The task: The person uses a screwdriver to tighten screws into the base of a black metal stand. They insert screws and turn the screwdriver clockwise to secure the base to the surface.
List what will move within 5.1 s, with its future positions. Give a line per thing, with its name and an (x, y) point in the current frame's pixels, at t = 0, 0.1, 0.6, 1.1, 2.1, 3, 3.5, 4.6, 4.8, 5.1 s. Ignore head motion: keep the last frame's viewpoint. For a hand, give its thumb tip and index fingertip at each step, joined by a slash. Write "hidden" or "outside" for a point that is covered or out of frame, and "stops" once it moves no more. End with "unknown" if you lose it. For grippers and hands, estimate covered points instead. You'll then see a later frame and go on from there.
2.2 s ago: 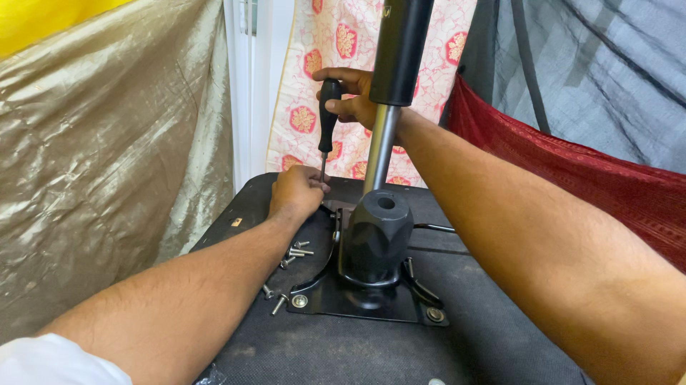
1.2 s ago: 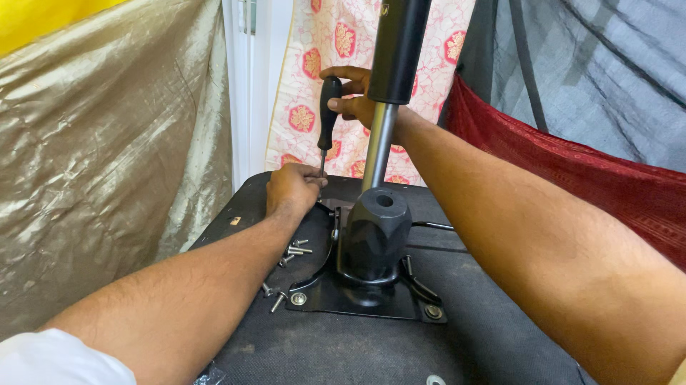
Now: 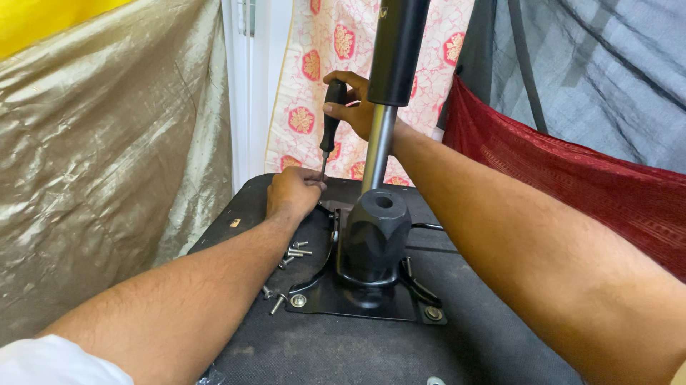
left hand: (323, 186)/(320, 177) (323, 185)/(320, 176) (319, 188)/(315, 179) (311, 184)/(322, 184) (313, 195)/(322, 186) (314, 195)/(321, 186) (315, 194)/(321, 186) (310, 194)/(320, 186) (312, 192)/(320, 185) (318, 189)/(317, 183)
right hand: (323, 109)/(323, 80) (328, 111)/(324, 74) (325, 108)/(320, 81) (331, 107)/(320, 73) (322, 112)/(319, 85) (328, 112)/(333, 91) (329, 107)/(333, 86) (320, 110)/(323, 87) stops

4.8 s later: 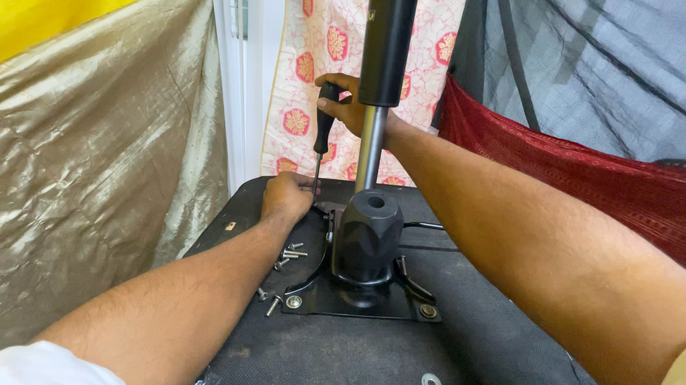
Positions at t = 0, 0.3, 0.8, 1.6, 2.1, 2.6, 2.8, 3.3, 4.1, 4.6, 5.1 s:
black-handled screwdriver: (323, 134) (323, 132) (320, 132) (329, 132) (331, 133) (332, 133) (332, 134) (326, 132) (323, 133) (328, 132) (343, 134)
left hand: (308, 193)/(317, 186) (315, 190)/(314, 183) (320, 187)/(312, 184) (322, 191)/(315, 186) (321, 190)/(316, 185) (321, 189)/(314, 185) (319, 190)/(315, 185) (319, 191)/(316, 185) (315, 190)/(317, 187) (315, 188)/(317, 186) (317, 178)/(322, 177)
right hand: (320, 106)/(319, 85) (314, 109)/(315, 86) (323, 108)/(317, 76) (325, 108)/(318, 84) (323, 110)/(329, 94) (333, 111)/(327, 83) (325, 109)/(329, 90) (319, 109)/(314, 81) (319, 109)/(316, 86) (316, 110)/(325, 83) (338, 108)/(348, 78)

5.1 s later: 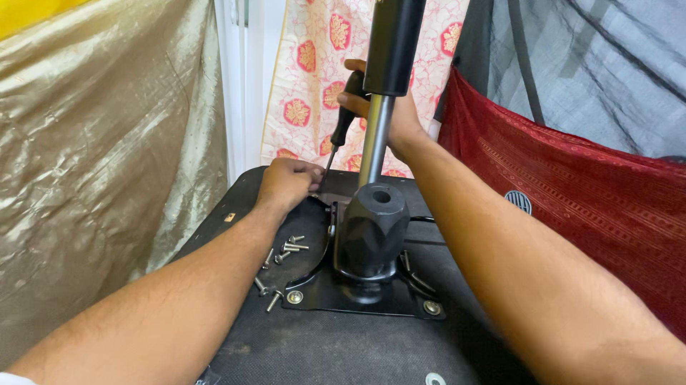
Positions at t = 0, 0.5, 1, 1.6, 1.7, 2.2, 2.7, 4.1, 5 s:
black-handled screwdriver: (342, 126) (401, 106) (483, 85) (484, 84) (487, 82) (484, 87) (446, 107) (430, 126) (426, 125)
silver screw: (282, 257) (282, 257) (282, 257) (281, 257) (281, 257) (294, 235) hidden hidden hidden
left hand: (316, 172)/(321, 171) (320, 162)/(324, 165) (300, 241)/(299, 240) (283, 263)/(279, 253) (285, 262)/(281, 253) (293, 237)/(291, 233) (330, 171)/(327, 171) (344, 174)/(339, 177) (342, 176)/(340, 179)
right hand: (337, 100)/(348, 69) (406, 68)/(419, 36) outside/(524, 7) outside/(532, 1) outside (532, 9)/(532, 12) (456, 60)/(472, 44) (423, 90)/(455, 63) (413, 94)/(441, 69)

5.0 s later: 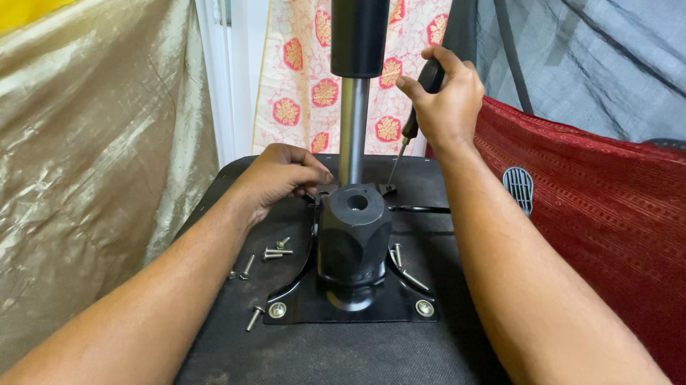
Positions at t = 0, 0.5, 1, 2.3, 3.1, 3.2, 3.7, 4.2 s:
black-handled screwdriver: (415, 118) (420, 116) (381, 138) (450, 130) (452, 137) stops
left hand: (328, 177)/(326, 180) (329, 178)/(326, 180) (336, 178)/(332, 179) (363, 164)/(357, 170) (331, 153)/(329, 154) (325, 151)/(325, 152) (349, 130)/(347, 132) (321, 141)/(321, 142)
right hand: (399, 85)/(428, 56) (412, 91)/(433, 55) (362, 100)/(364, 76) (448, 108)/(480, 73) (453, 115)/(485, 82) stops

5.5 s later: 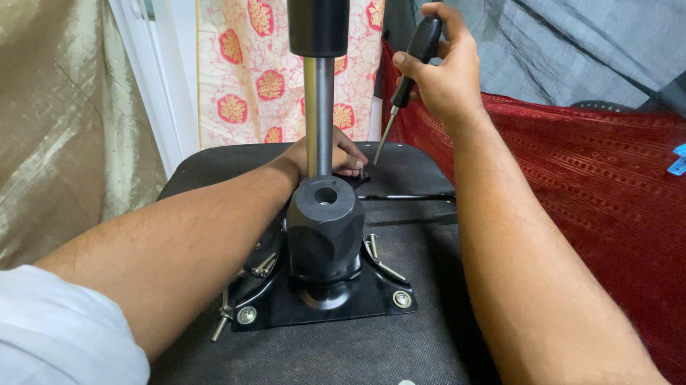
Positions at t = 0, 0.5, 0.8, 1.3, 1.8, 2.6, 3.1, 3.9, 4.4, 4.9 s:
black-handled screwdriver: (405, 88) (407, 84) (405, 87) (404, 87) (401, 90) (394, 92) (390, 92) (381, 91) (368, 93) (368, 93)
left hand: (358, 163)/(365, 162) (366, 163)/(368, 164) (365, 165)/(366, 164) (364, 172)/(369, 168) (362, 169)/(367, 166) (365, 175)/(368, 165) (363, 174)/(368, 163) (360, 175)/(364, 168) stops
right hand: (399, 61)/(426, 11) (400, 56)/(429, 7) (398, 59)/(427, 6) (397, 61)/(425, 8) (395, 63)/(424, 10) (390, 69)/(412, 9) (384, 69)/(404, 6) (380, 63)/(396, 8) (352, 69)/(372, 21) (355, 68)/(370, 17)

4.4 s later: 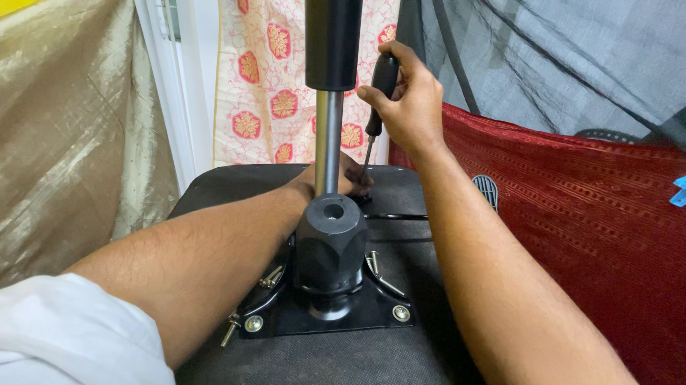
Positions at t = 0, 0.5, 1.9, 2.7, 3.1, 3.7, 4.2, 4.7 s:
right hand: (362, 93)/(382, 51) (365, 93)/(380, 49) (377, 97)/(378, 54) (377, 95)/(389, 53) (379, 88)/(387, 44) (379, 94)/(393, 47) (381, 99)/(396, 47) (376, 101)/(393, 50)

